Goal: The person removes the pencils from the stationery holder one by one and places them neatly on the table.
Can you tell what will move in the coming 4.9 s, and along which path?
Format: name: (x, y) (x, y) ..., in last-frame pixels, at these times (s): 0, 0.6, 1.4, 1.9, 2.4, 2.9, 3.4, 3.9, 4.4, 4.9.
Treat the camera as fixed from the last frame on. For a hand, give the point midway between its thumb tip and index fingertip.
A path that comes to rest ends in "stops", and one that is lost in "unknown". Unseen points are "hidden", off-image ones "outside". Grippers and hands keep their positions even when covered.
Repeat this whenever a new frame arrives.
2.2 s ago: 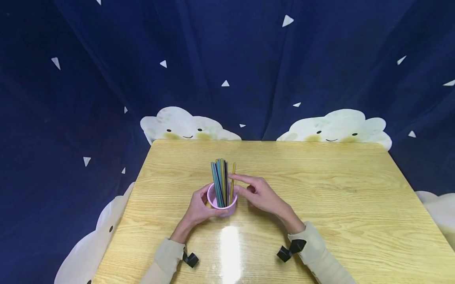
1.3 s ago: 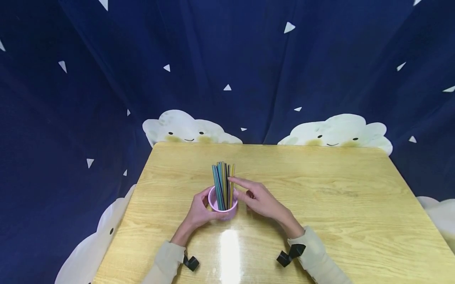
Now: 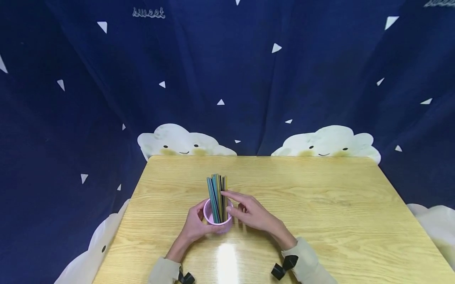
yellow pencil: (225, 199) (229, 198) (233, 194) (238, 189) (246, 192) (248, 207) (243, 213) stops
right hand: (227, 201) (230, 199) (235, 193) (240, 189) (249, 187) (248, 199) (243, 205) stops

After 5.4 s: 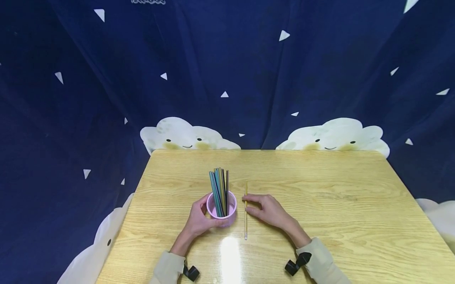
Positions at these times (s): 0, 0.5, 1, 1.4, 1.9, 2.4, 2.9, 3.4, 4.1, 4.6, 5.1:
right hand: (246, 203) (246, 202) (246, 203) (245, 200) (238, 195) (229, 193) stops

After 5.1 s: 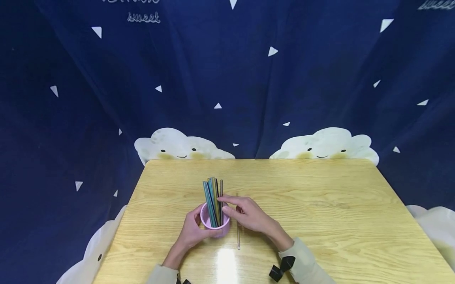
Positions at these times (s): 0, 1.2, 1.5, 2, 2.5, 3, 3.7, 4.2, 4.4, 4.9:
black striped pencil: (222, 203) (226, 199) (228, 197) (230, 196) (233, 193) (238, 192) (249, 202) (252, 209) (251, 211) (248, 214)
right hand: (223, 204) (227, 198) (230, 196) (232, 194) (236, 190) (243, 187) (251, 195) (252, 203) (251, 204) (248, 207)

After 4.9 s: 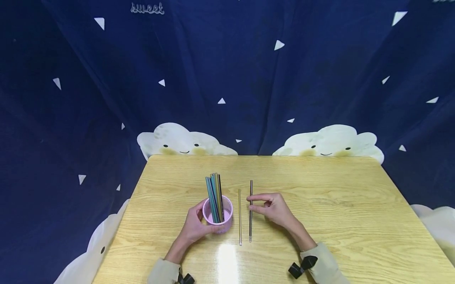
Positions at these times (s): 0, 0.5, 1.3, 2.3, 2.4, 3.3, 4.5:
black striped pencil: (251, 211) (250, 212) (248, 215) (247, 216) (247, 216) (242, 219) (242, 219)

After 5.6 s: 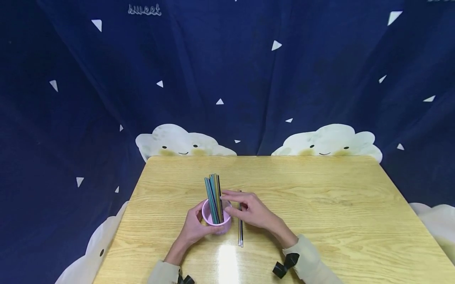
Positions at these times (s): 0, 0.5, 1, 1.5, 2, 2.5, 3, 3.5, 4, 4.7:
black pencil: (220, 199) (220, 199) (220, 198) (221, 199) (224, 197) (226, 195) (229, 191) (235, 189) (243, 192) (253, 204)
right hand: (226, 204) (221, 202) (219, 202) (221, 201) (225, 196) (228, 193) (231, 191) (238, 187) (246, 187) (253, 199)

